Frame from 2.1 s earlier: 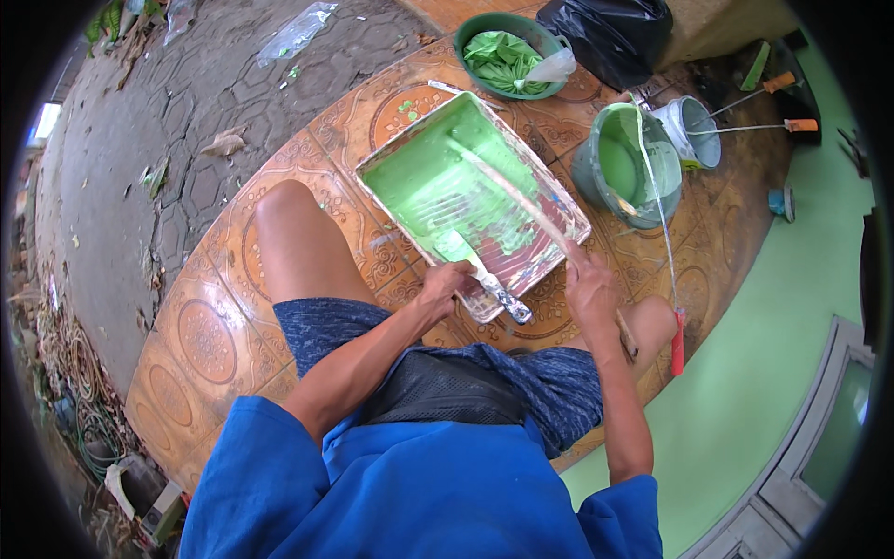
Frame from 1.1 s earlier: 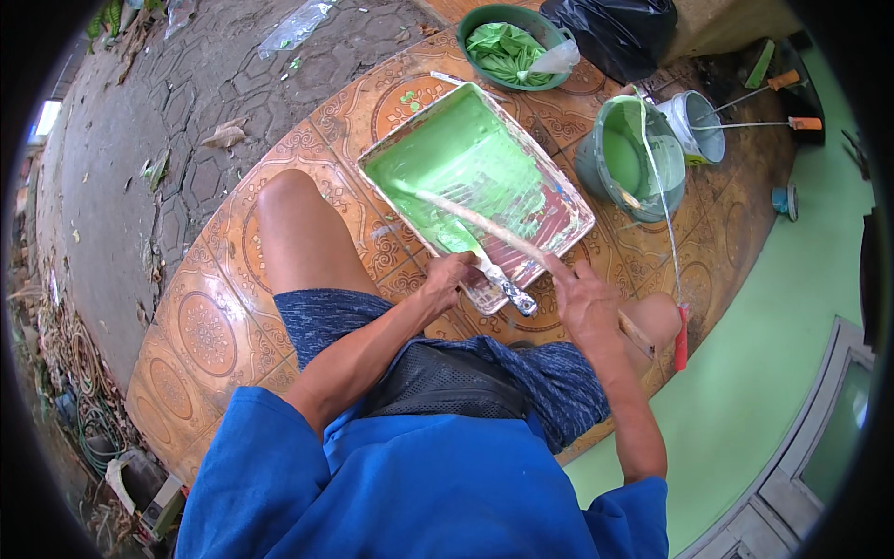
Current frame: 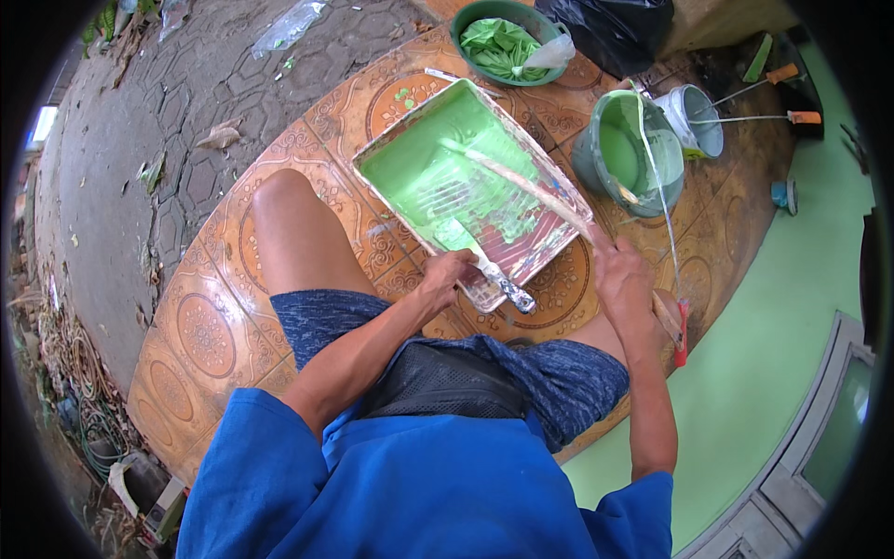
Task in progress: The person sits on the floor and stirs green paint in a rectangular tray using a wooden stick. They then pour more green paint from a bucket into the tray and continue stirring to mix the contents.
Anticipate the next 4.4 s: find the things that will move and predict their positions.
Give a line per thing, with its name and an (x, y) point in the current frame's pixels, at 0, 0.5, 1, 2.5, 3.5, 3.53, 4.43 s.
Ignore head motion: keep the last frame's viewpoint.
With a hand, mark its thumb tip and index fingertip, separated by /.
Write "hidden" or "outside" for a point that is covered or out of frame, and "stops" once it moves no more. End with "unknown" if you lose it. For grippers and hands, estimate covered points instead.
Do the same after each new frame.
long wooden stick: (574, 219) (570, 220) (539, 231) (571, 231) (520, 266) (523, 264) (607, 228)
right hand: (602, 252)/(595, 229) (598, 253)/(596, 228) (563, 263)/(558, 238) (594, 277)/(595, 253) (549, 283)/(546, 272) (551, 283)/(548, 271) (648, 272)/(644, 255)

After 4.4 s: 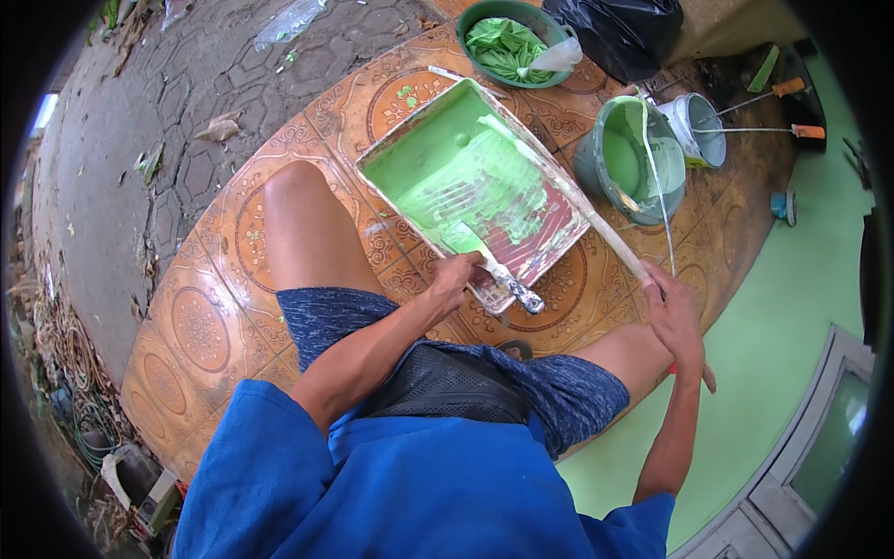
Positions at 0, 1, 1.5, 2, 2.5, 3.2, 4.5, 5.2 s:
long wooden stick: (609, 235) (611, 256) (695, 230) (768, 229) (756, 209) stops
paintbrush with pale handle: (626, 200) (626, 200) (626, 200) (626, 200) (620, 190) (639, 186) (605, 208) (544, 217)
right hand: (649, 280)/(645, 262) (635, 297)/(636, 274) (707, 322)/(714, 302) (775, 244)/(778, 228) (618, 194)/(630, 206) (660, 190)/(659, 187) (661, 228)/(651, 219) (575, 214)/(575, 211)

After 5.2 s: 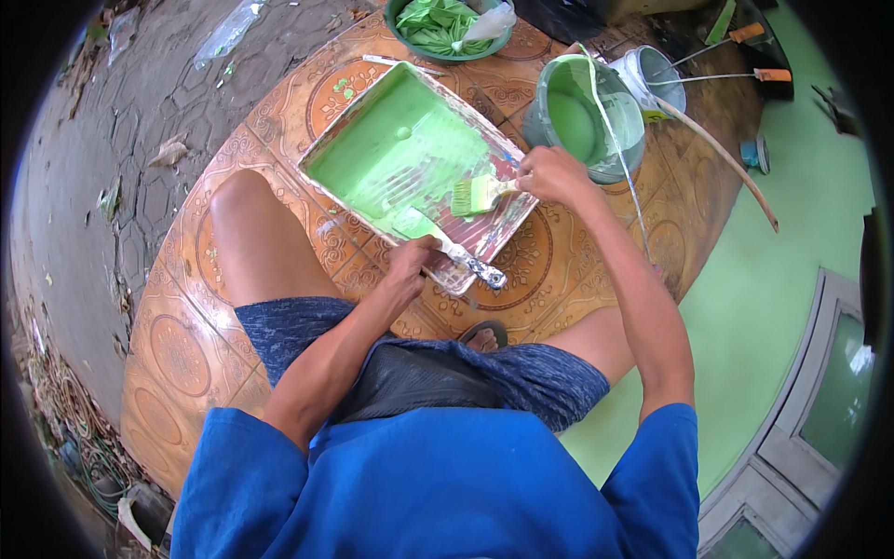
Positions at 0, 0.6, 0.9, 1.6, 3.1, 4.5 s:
paintbrush with pale handle: (493, 190) (478, 164) (482, 175) (458, 125) (448, 157) (425, 247)
paint-stained scraper: (450, 247) (451, 248) (454, 249) (457, 246) (453, 250) (414, 260)
right hand: (528, 183)/(528, 179) (503, 163)/(506, 165) (491, 196)/(492, 199) (471, 105)/(477, 97) (473, 156)/(480, 152) (638, 244)/(669, 219)

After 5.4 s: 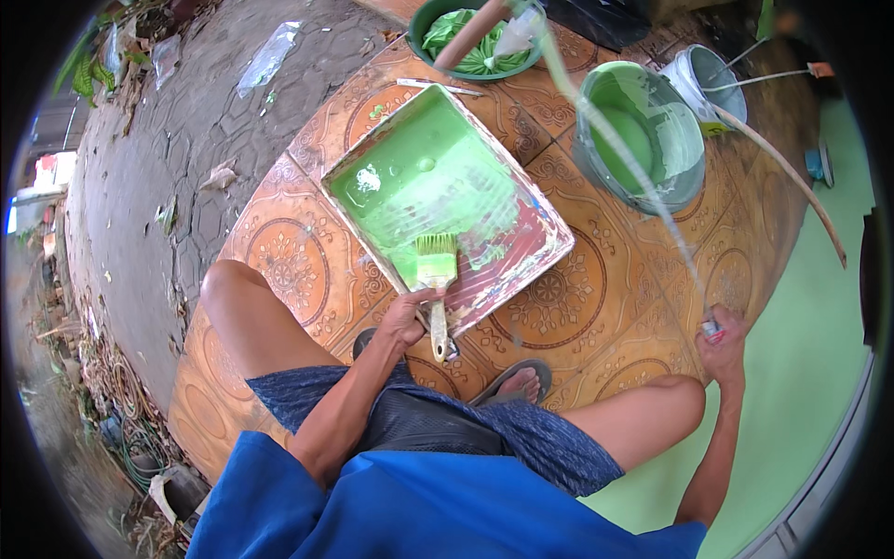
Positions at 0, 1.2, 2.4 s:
paintbrush with pale handle: (437, 289) (419, 293) hidden
long paint roller with red handle: (643, 182) (447, 116) hidden
left hand: (438, 289)/(445, 284) (419, 298)/(423, 292) unknown
right hand: (703, 329)/(710, 325) (539, 214)/(541, 205) unknown

